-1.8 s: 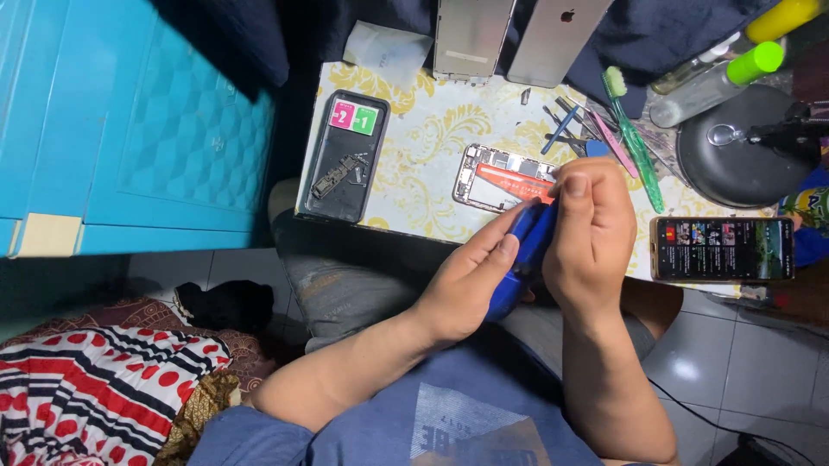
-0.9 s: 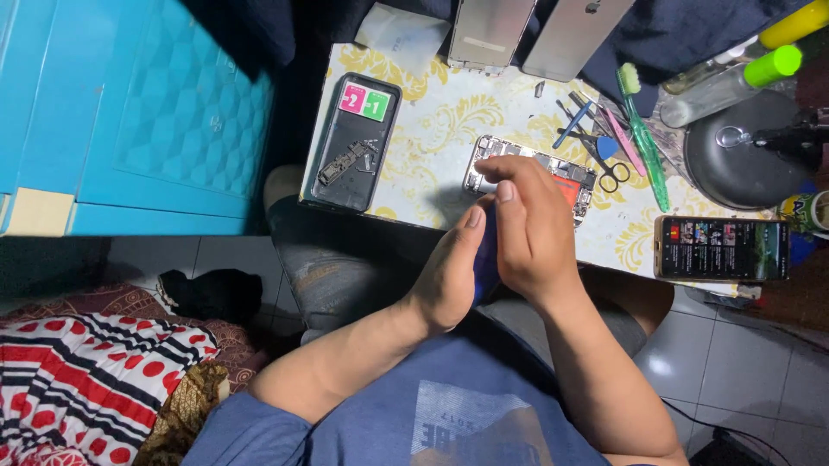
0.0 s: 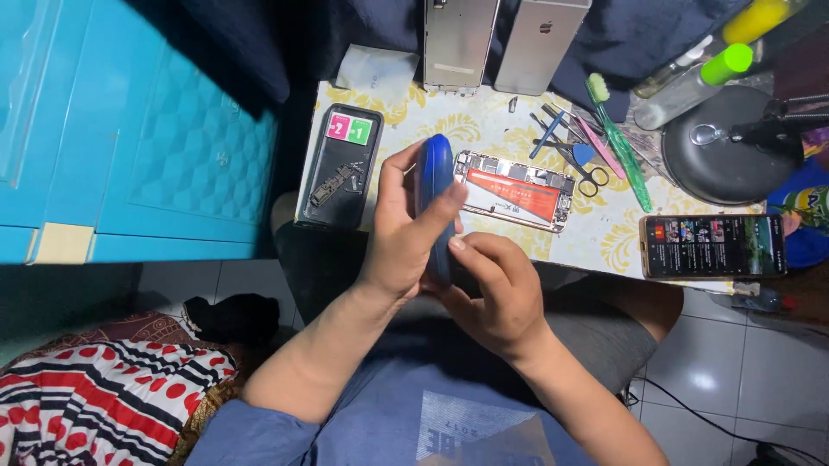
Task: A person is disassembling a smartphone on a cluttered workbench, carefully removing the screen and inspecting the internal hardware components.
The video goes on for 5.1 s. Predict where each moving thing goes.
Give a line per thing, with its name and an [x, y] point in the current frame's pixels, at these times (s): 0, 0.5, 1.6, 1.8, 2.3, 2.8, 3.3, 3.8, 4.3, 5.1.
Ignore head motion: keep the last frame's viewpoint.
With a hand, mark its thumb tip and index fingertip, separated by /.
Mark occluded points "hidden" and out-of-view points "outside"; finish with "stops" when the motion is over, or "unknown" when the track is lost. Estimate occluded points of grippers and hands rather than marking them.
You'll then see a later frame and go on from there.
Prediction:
blue keypad phone: [437, 207] [377, 81] [371, 84] [378, 81] [370, 80] stops
left hand: [450, 186]/[433, 149] [388, 97]/[396, 49] [391, 61]/[385, 60] [395, 54]/[369, 68] [331, 32]/[329, 41] [501, 220]/[485, 148] [491, 240]/[465, 127] [486, 227]/[486, 202] [475, 226]/[489, 175] [477, 225]/[478, 155]
right hand: [433, 282]/[454, 238] [530, 242]/[539, 232] [533, 242]/[549, 226] [533, 241]/[550, 225] [536, 235]/[555, 220] [567, 210]/[584, 188] [609, 153]/[617, 137] [517, 212]/[514, 203] [502, 226]/[499, 216] [531, 203]/[534, 189]

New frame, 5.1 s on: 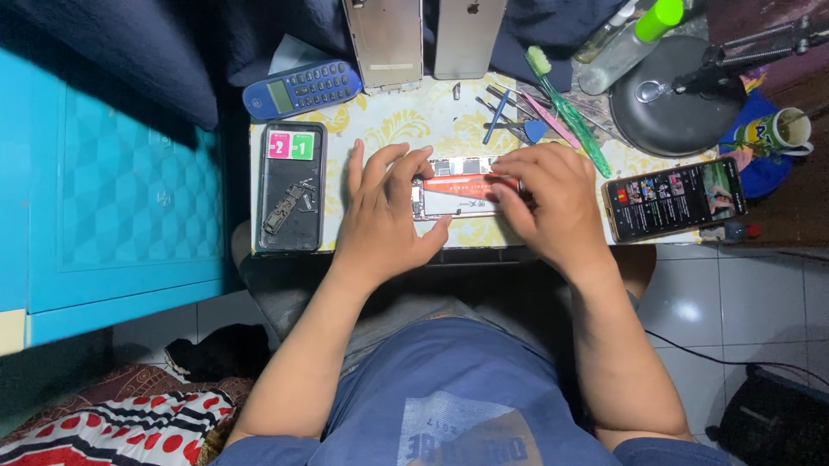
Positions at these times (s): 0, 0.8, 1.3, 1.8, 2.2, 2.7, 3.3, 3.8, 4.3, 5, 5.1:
blue plastic pry stick: [496, 115] [496, 115] [491, 128] [532, 121] [530, 154] [521, 160] [515, 148] [512, 153] [510, 141] [509, 152] [517, 122]
left hand: [442, 222]/[428, 152] [442, 220]/[432, 153] [442, 222]/[432, 150] [448, 219]/[438, 152] [450, 221]/[444, 152] [456, 218]/[447, 152] [459, 214]/[444, 182] [457, 212]/[443, 182] [460, 214]/[446, 176] stops
right hand: [492, 190]/[492, 175] [522, 191]/[519, 176] [519, 115]/[501, 112] [525, 134]/[525, 121] [530, 161]/[530, 146] [523, 165]/[529, 152] [514, 161]/[520, 146] [517, 162]/[515, 147] [515, 146]/[504, 113] [527, 145]/[519, 134] [540, 126]/[534, 114]

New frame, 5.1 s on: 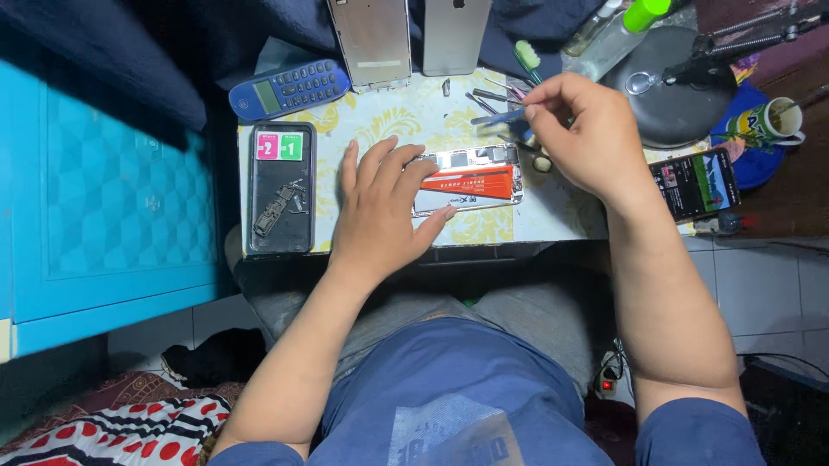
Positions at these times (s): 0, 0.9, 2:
orange and white phone battery: [465, 186] [468, 172] [287, 168]
left hand: [448, 209]/[434, 172] [413, 211]/[386, 160] [237, 190]/[251, 190]
right hand: [532, 121]/[525, 108] [499, 182]/[507, 177] [523, 163]/[522, 162]

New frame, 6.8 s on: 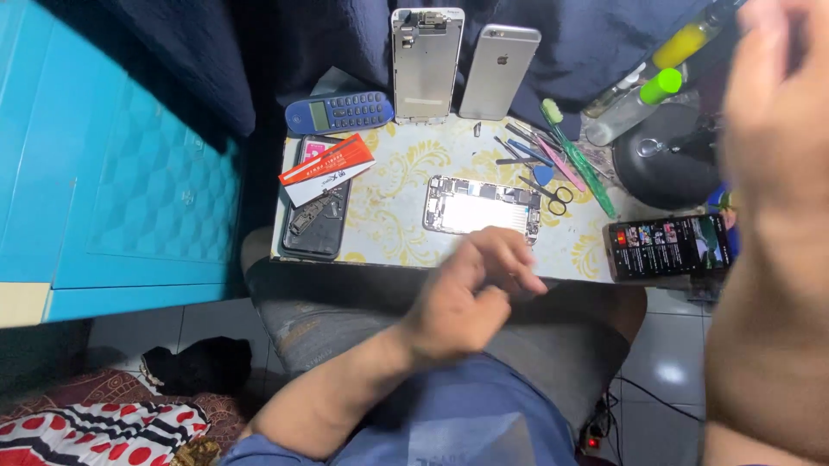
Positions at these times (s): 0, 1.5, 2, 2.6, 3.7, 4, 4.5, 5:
opened smartphone chassis: [482, 208] [491, 193] [496, 193] [500, 195] [499, 195] [494, 191] [500, 191] [500, 202]
small scrap of adhesive tape: hidden hidden hidden hidden hidden hidden [496, 211] [520, 182]
left hand: [502, 289]/[524, 285] [473, 202]/[473, 216] [477, 203]/[476, 227] [481, 214]/[471, 232] [476, 201]/[478, 205] [490, 201]/[493, 206] [497, 211]/[495, 213] [476, 229]/[464, 171]

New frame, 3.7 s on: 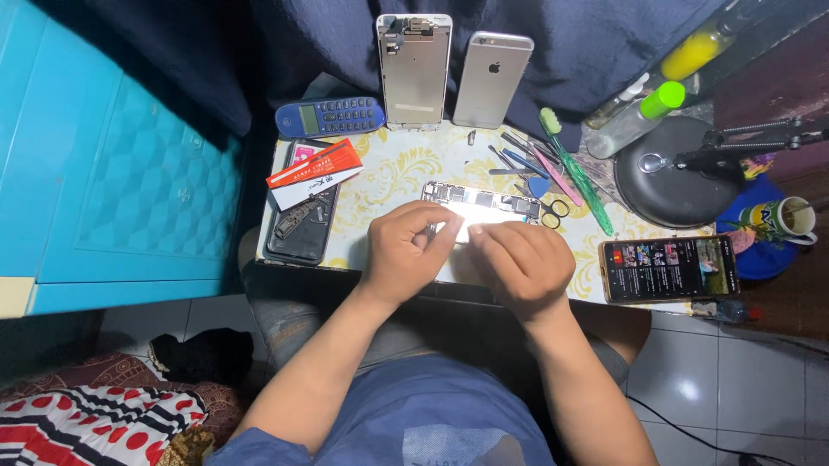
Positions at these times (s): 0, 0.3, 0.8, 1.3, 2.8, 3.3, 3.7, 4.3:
small scrap of adhesive tape: hidden hidden [477, 228] [507, 198] hidden hidden hidden hidden
left hand: [456, 217]/[459, 221] [466, 219]/[470, 223] [475, 229]/[474, 230] [458, 244]/[448, 184] [456, 220]/[470, 205] stops
right hand: [475, 231]/[479, 236] [476, 229]/[478, 215] [484, 226]/[483, 223] [519, 196]/[519, 193] [504, 209]/[510, 212] [503, 208]/[508, 211] [499, 208]/[504, 211] [493, 219]/[498, 215]

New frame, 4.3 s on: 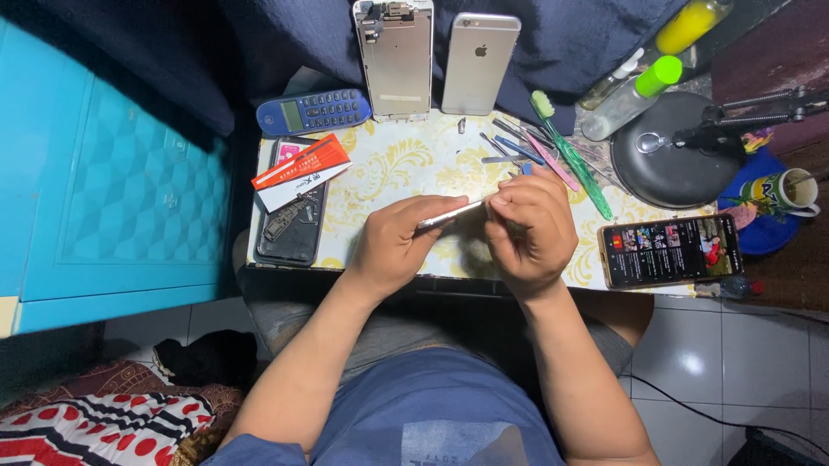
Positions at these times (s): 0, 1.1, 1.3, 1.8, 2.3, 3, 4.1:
small scrap of adhesive tape: hidden [508, 185] [504, 189] [481, 194] [474, 194] outside hidden
left hand: [445, 214]/[464, 201] [423, 192]/[399, 165] [450, 192]/[435, 174] [473, 191]/[472, 193] [466, 192]/[465, 197] [457, 205]/[467, 213] [413, 205]/[410, 182]
right hand: [487, 209]/[493, 205] [511, 191]/[522, 188] [507, 194]/[517, 192] [487, 202]/[493, 195] [480, 204]/[484, 201] outside/[801, 14] [463, 254]/[477, 185]

